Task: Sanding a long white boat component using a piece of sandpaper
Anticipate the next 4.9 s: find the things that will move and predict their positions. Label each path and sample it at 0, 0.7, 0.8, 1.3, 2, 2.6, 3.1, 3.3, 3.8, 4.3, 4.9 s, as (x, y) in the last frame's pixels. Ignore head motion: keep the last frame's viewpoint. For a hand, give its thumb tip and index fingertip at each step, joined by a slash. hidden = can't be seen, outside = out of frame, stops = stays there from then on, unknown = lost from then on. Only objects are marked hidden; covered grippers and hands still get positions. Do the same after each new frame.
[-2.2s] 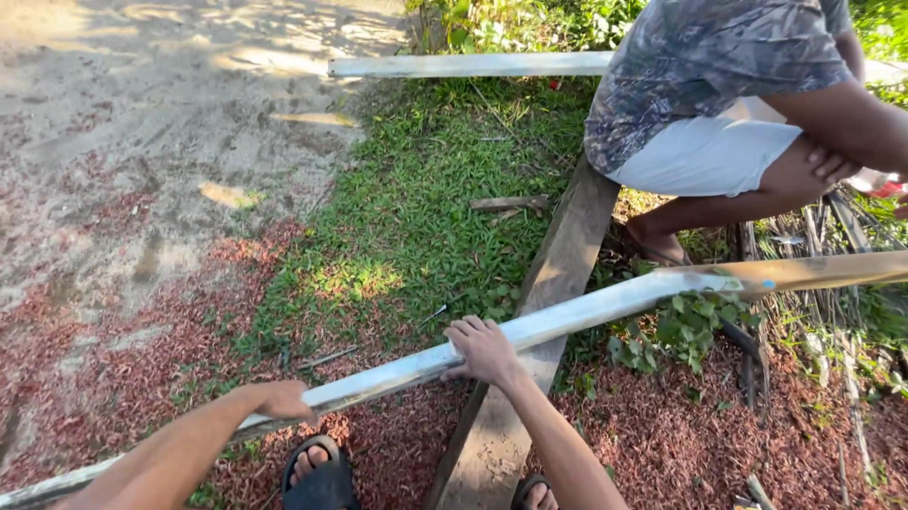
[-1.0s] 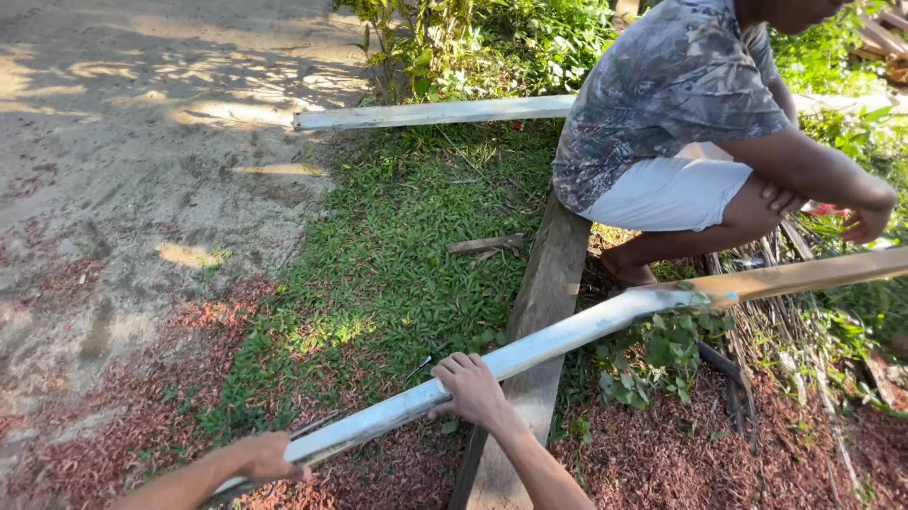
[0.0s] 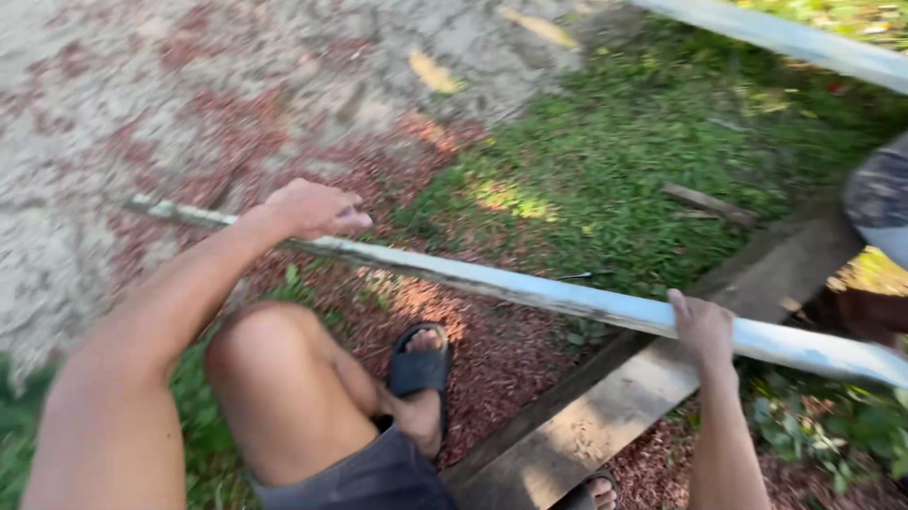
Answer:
left hand: (365, 222)/(355, 205) (381, 223)/(401, 231) (426, 224)/(432, 240) (321, 212)/(316, 226) (348, 210)/(343, 231) (353, 218)/(354, 232) (482, 244)/(479, 260) (360, 239)/(357, 231) (551, 280)/(529, 272) (358, 214)/(340, 206) (341, 240)/(336, 224)
right hand: (669, 292)/(675, 308) (672, 279)/(684, 301) stops

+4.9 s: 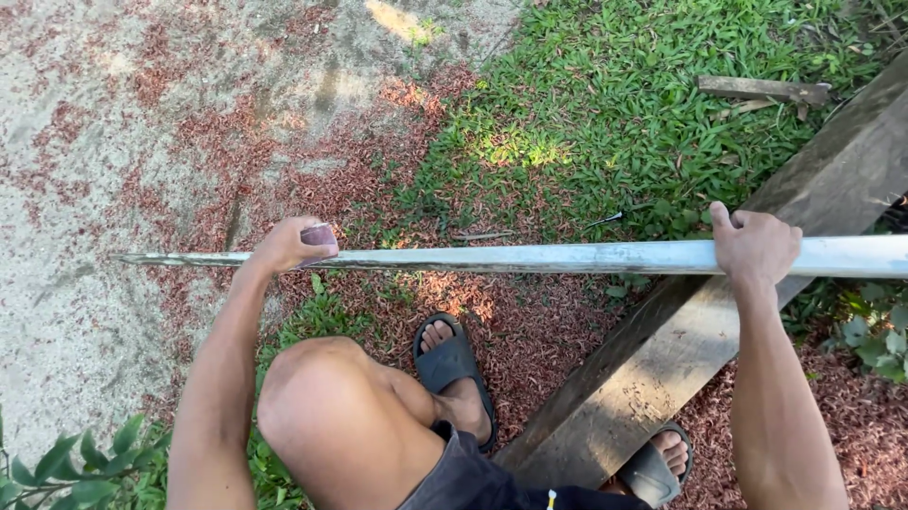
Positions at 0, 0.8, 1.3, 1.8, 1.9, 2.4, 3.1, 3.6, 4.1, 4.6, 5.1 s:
reddish-brown sandpaper piece: (318, 237) (320, 244) (385, 239) (367, 239) (412, 238) (422, 231) (386, 239) (365, 269) (401, 261) (418, 258) (354, 258)
left hand: (334, 254)/(326, 238) (340, 260)/(334, 246) (398, 260)/(397, 242) (382, 257)/(381, 244) (427, 256)/(423, 246) (436, 249)/(432, 238) (407, 254)/(396, 249) (377, 283)/(373, 257) (406, 279)/(411, 261) (419, 272)/(431, 263) (363, 277)/(368, 258)

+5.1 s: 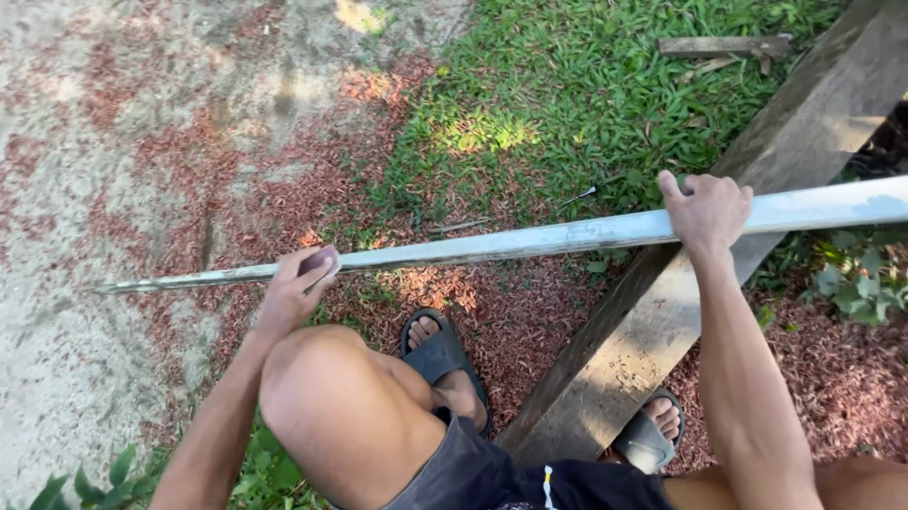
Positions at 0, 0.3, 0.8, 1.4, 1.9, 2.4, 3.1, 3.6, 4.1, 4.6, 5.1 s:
reddish-brown sandpaper piece: (321, 262) (481, 235) (454, 242) (430, 242) (336, 256) (433, 237) (552, 217) (559, 237) (602, 226) (824, 202) hidden
left hand: (332, 280)/(334, 261) (489, 254)/(491, 238) (451, 258)/(453, 240) (450, 245)/(448, 233) (347, 278)/(349, 256) (445, 256)/(450, 239) (557, 247)/(565, 220) (482, 271)/(500, 205) (396, 219)/(401, 193) (412, 240)/(403, 243) (443, 219)/(433, 221)
right hand: (666, 172)/(685, 211) (661, 175)/(683, 201) (662, 174)/(682, 203) (665, 174)/(684, 204) (665, 173)/(686, 204) (669, 173)/(687, 207) (654, 173)/(669, 192) (550, 238)/(560, 194) (596, 213)/(617, 196) (798, 205)/(789, 197) (514, 267)/(518, 212)

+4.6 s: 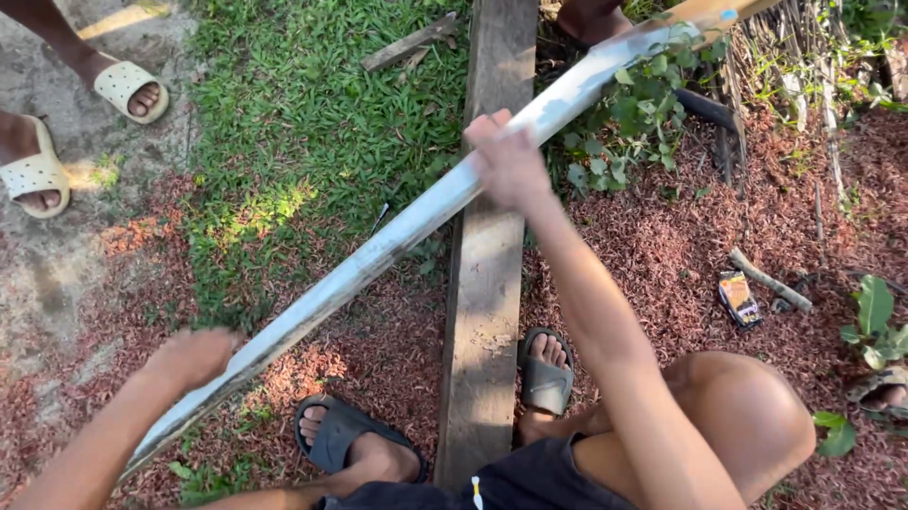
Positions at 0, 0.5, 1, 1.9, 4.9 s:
reddish-brown sandpaper piece: (497, 142) hidden hidden (453, 181) (263, 304)
left hand: (232, 358)/(225, 366) (253, 320)/(245, 327) (223, 344)/(228, 342) (232, 353)/(234, 334) (258, 321)/(240, 303)
right hand: (483, 154)/(475, 151) (307, 333)/(287, 283) (407, 245)/(406, 174) (456, 202)/(430, 181) outside

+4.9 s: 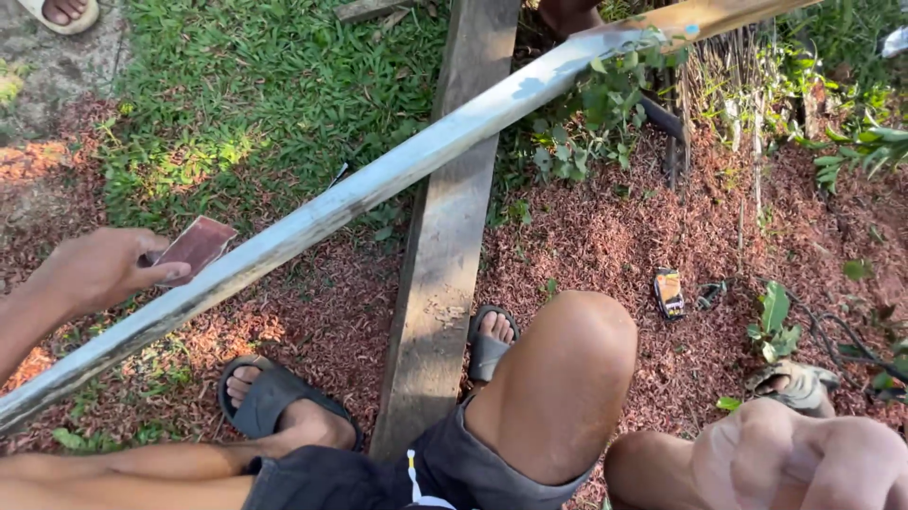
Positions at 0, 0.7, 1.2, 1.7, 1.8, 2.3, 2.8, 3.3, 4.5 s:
reddish-brown sandpaper piece: (196, 251) (190, 251) (183, 255) (187, 258) (188, 258) (210, 254) (327, 231) (468, 94) (426, 123)
short pale stick: hidden hidden hidden hidden hidden (678, 211) (614, 210) stops
left hand: (189, 268)/(168, 248) (186, 271)/(160, 255) (179, 275)/(155, 256) (180, 278)/(157, 257) (182, 278)/(160, 257) (200, 273)/(185, 265) (290, 257)/(287, 246) (201, 299)/(203, 253) (200, 301)/(192, 275)
right hand: (903, 486)/outside (887, 490)/outside (676, 367)/(773, 489) (702, 439)/(784, 461) (743, 432)/(808, 471) (666, 201)/(664, 205) (304, 273)/(289, 183) (456, 128)/(446, 110) (387, 176)/(386, 146)

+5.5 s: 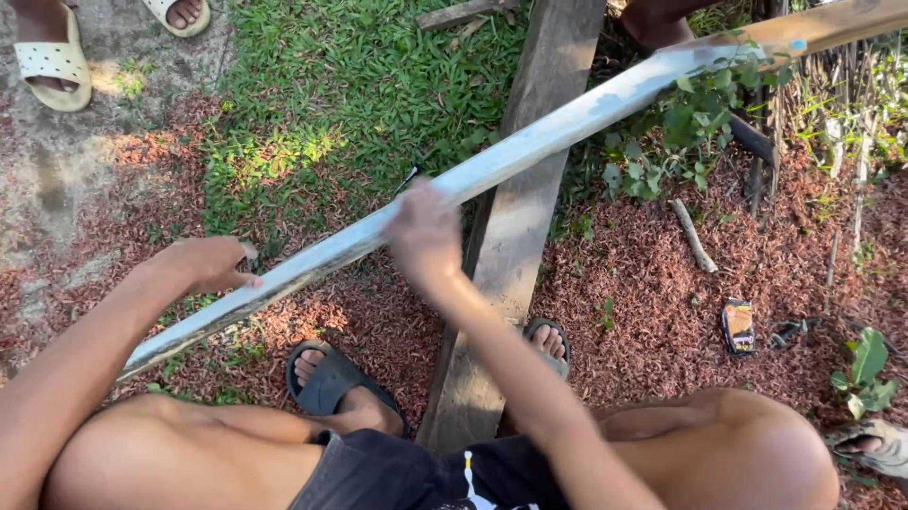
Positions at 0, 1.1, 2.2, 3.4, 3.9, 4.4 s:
left hand: (263, 285)/(253, 260) (289, 262)/(285, 239) (277, 256)/(275, 242) (285, 251)/(275, 242) (267, 264)/(255, 253) (268, 227)/(267, 240)
right hand: (413, 228)/(405, 206) (391, 236)/(402, 195) (513, 152)/(522, 124) (296, 284)/(296, 236) (524, 147)/(528, 120) (277, 312)/(260, 272)

